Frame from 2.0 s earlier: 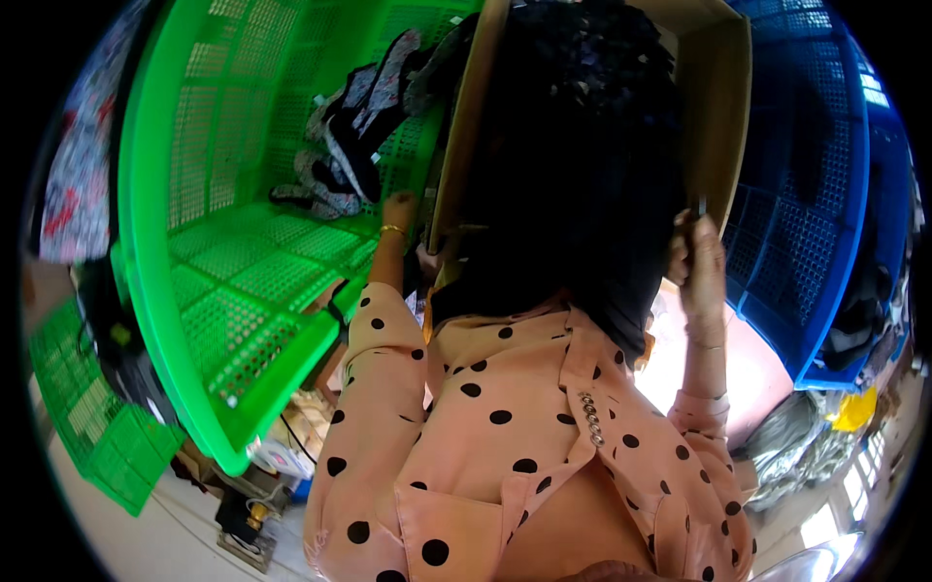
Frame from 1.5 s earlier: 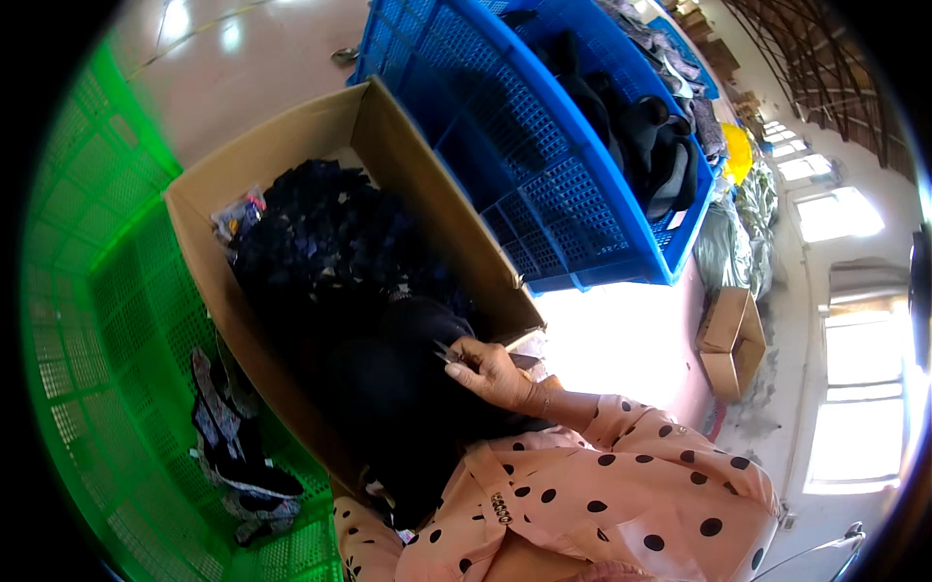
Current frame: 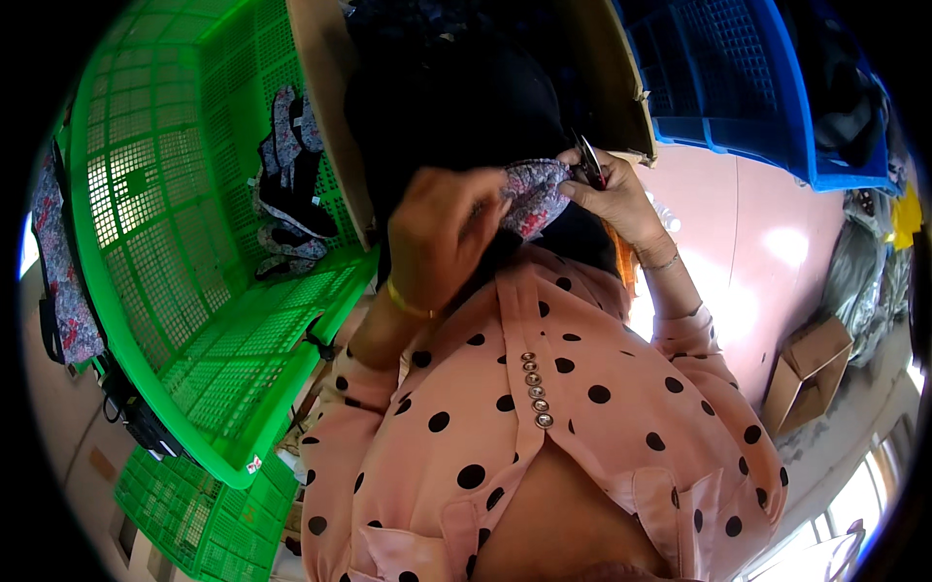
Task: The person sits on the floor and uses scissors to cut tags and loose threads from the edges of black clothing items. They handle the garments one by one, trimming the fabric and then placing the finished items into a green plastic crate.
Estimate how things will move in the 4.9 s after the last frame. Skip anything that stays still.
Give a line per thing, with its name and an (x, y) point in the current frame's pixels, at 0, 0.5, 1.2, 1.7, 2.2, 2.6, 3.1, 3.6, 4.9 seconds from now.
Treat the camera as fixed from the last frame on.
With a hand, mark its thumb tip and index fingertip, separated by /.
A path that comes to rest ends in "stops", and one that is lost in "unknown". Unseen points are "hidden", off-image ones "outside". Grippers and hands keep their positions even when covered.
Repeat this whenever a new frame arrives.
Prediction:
metal thread snips: (588, 162) (592, 180) (598, 208) (611, 180) (584, 201) (582, 198) (574, 169) (610, 146) (594, 165)
floral and black fabric shoe upper: (521, 201) (528, 209) (545, 221) (538, 225) (536, 230) (528, 228) (521, 231) (521, 204) (495, 172)
left hand: (495, 204)/(495, 176) (539, 152)/(537, 149) (547, 219)/(543, 186) (532, 235)/(529, 190) (528, 221)/(536, 199) (519, 192)/(517, 187) (496, 174)/(496, 168) (532, 201)/(539, 134) (502, 128)/(497, 119)
right hand: (558, 189)/(554, 168) (562, 199)/(561, 183) (608, 210)/(606, 231) (614, 180)/(605, 198) (560, 218)/(567, 203) (573, 216)/(596, 201) (560, 182)/(576, 180) (585, 162)/(576, 173) (593, 177)/(595, 178)

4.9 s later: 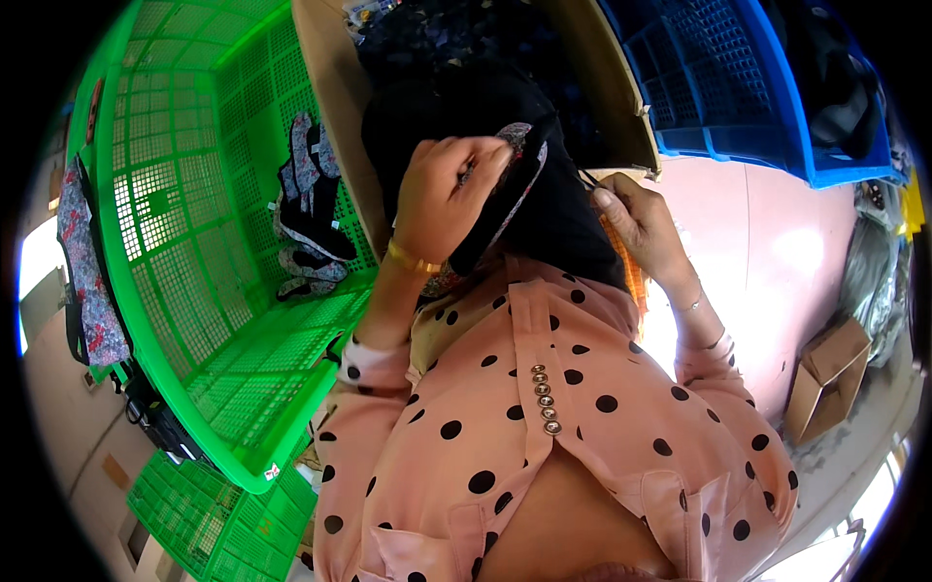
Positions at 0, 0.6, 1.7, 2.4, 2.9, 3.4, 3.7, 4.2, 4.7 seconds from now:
metal thread snips: (594, 183) (565, 171) (575, 169) (562, 179) (554, 235) (514, 253) (523, 259) (504, 193) (540, 182)
floral and black fabric shoe upper: (498, 196) (483, 211) (500, 183) (519, 238) (568, 304) (510, 313) (501, 299) (470, 217) (481, 219)
left hand: (501, 154)/(497, 146) (541, 141)/(539, 139) (522, 190)/(514, 173) (524, 214)/(528, 195) (530, 280)/(547, 250) (513, 365)/(509, 294) (501, 352)/(520, 293) (459, 196)/(453, 190) (452, 193)/(452, 170)
right hand: (593, 196)/(597, 196) (566, 177)/(581, 188) (561, 182)/(582, 167) (560, 190)/(584, 184) (585, 302)/(517, 259) (509, 311)/(518, 277) (536, 339)/(514, 279) (513, 207)/(510, 182) (553, 176)/(548, 150)

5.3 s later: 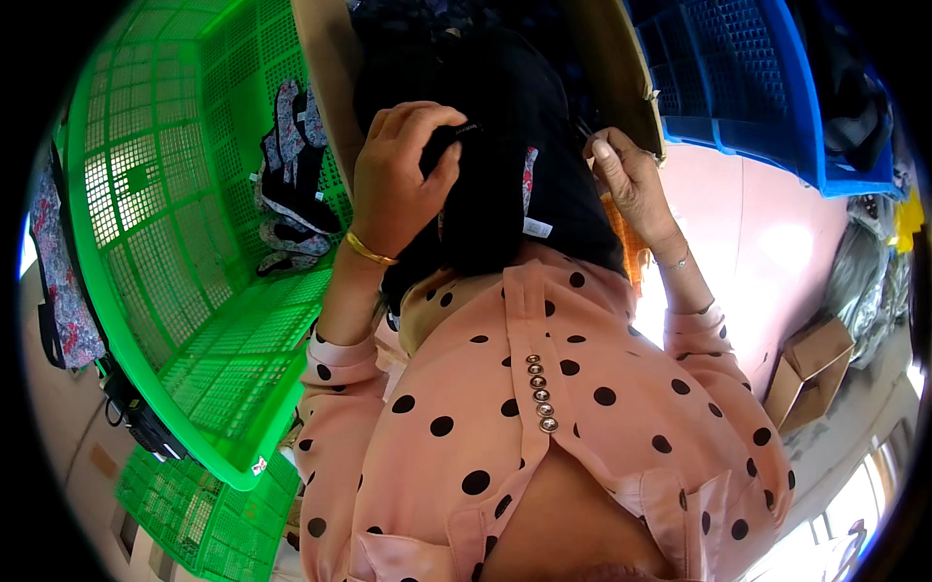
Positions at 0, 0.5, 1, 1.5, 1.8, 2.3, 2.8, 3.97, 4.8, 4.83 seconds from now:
metal thread snips: (588, 135) (569, 153) (546, 147) (548, 105) (565, 96) (574, 248) (593, 246) (580, 192) (578, 297) (577, 296)
floral and black fabric shoe upper: (488, 189) (495, 204) (495, 203) (483, 184) (471, 179) (468, 202) (540, 264) (504, 148) (550, 301) (549, 299)
left hand: (449, 146)/(463, 122) (509, 138)/(516, 129) (514, 131)/(512, 126) (460, 150)/(439, 98) (463, 163)/(450, 143) (407, 165)/(415, 145) (552, 238)/(549, 224) (555, 224)/(524, 192) (550, 336)/(555, 308) (551, 333)/(554, 307)
right hand: (590, 148)/(589, 156) (564, 166)/(586, 158) (539, 163)/(575, 161) (513, 108)/(533, 105) (536, 117)/(544, 101) (548, 255)/(551, 202) (570, 263)/(565, 235) (558, 195)/(568, 192) (561, 340)/(552, 312) (560, 335)/(551, 314)

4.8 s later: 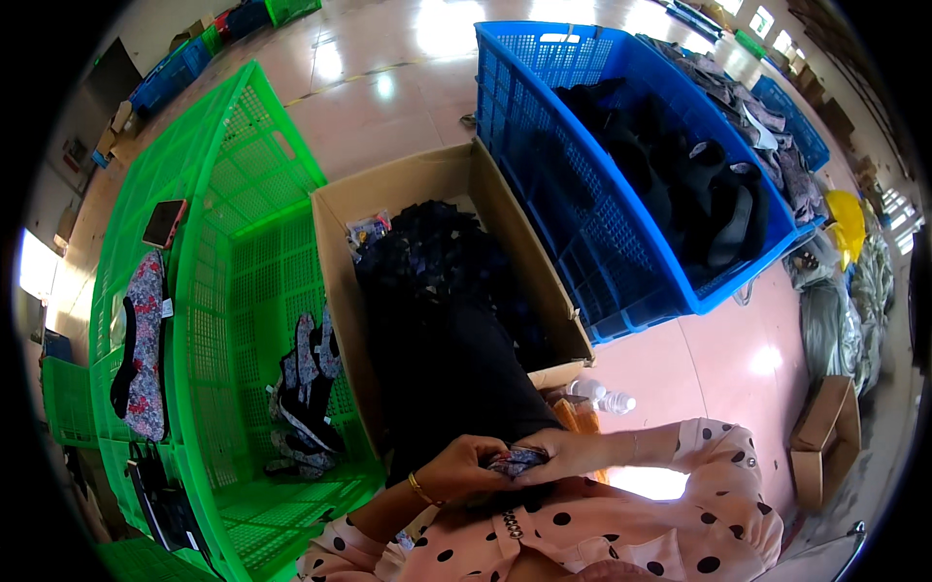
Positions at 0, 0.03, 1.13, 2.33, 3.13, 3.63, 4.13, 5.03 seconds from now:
metal thread snips: (527, 457) (527, 457) (493, 394) (477, 330) (472, 317) (485, 325) (481, 308) (539, 403)
floral and black fabric shoe upper: (510, 464) (509, 464) (467, 397) (457, 378) hidden hidden hidden hidden
floral and black fabric shoe upper: (304, 354) (304, 354) (304, 354) (304, 354) (304, 354) (307, 345) (328, 343) (499, 427)
left hand: (515, 487)/(515, 470) (515, 487)/(515, 471) (466, 383)/(463, 372) (442, 346)/(445, 327) (332, 428)/(329, 423) (317, 370)/(302, 371) (325, 399)/(319, 383) (494, 424)/(494, 409)
right hand: (519, 482)/(513, 473) (518, 481)/(513, 475) (499, 412)/(496, 380) (484, 343)/(489, 326) (477, 319)/(481, 325) (473, 334)/(486, 335) (467, 317)/(464, 313) (521, 424)/(518, 412)

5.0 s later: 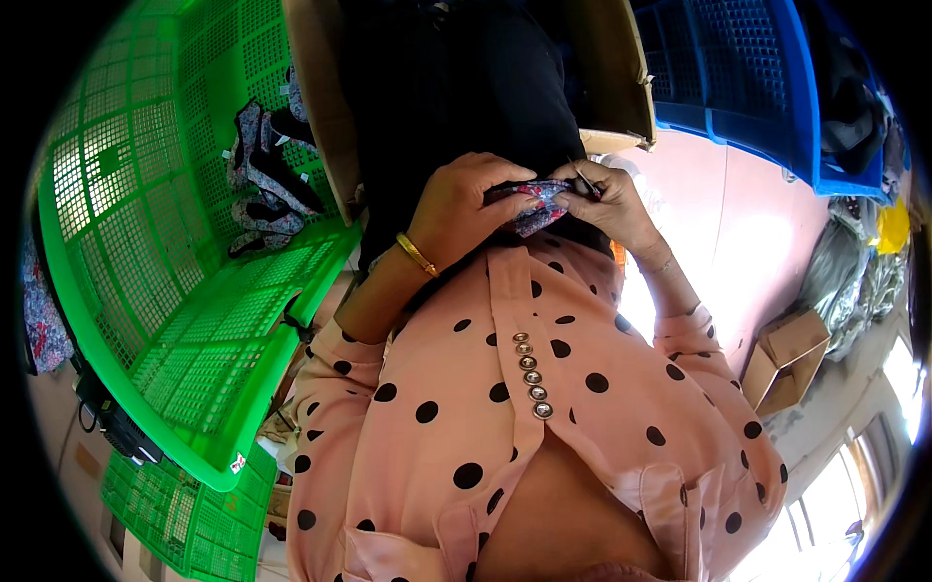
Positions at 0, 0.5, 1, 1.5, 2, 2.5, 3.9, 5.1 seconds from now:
metal thread snips: (585, 180) (584, 200) (573, 180) (566, 159) (586, 219) (593, 171) (600, 127) (609, 107)
floral and black fabric shoe upper: (530, 207) (522, 221) (523, 212) (519, 211) (529, 229) (546, 194) (489, 150) (474, 186)
left hand: (521, 199)/(525, 175) (524, 182)/(522, 176) (516, 159)/(508, 160) (504, 150)/(500, 159) (521, 209)/(528, 200) (533, 221)/(537, 138) (488, 170)/(494, 111) (549, 121)/(552, 109)
right hand: (555, 203)/(553, 183) (556, 213)/(555, 191) (565, 196)/(586, 183) (559, 185)/(574, 174) (557, 239)/(560, 205) (555, 185)/(567, 167) (611, 135)/(590, 142) (602, 120)/(596, 122)

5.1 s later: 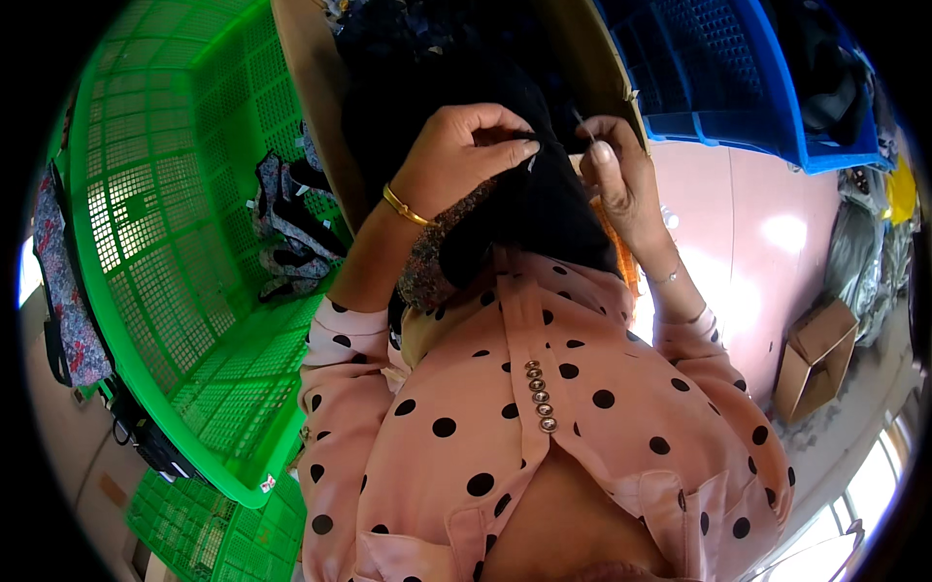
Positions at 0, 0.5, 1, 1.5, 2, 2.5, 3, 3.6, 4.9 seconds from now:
metal thread snips: (587, 131) (538, 174) (541, 170) (558, 148) (535, 173) (539, 174) (570, 191) (531, 242) (523, 260)
floral and black fabric shoe upper: (463, 221) (462, 221) (460, 216) (486, 174) (505, 207) (517, 215) (592, 294) (512, 309) (479, 293)
left hand: (532, 153)/(535, 141) (534, 148)/(537, 138) (526, 132)/(527, 121) (513, 205)/(505, 187) (505, 194)/(504, 174) (519, 206)/(525, 186) (551, 297)/(569, 272) (511, 371)/(517, 288) (501, 291)/(517, 271)
right hand: (580, 145)/(578, 147) (541, 187)/(557, 188) (536, 182)/(566, 185) (564, 157)/(565, 177) (527, 196)/(553, 169) (545, 187)/(573, 184) (587, 237)/(536, 217) (518, 300)/(515, 272) (512, 228)/(512, 219)

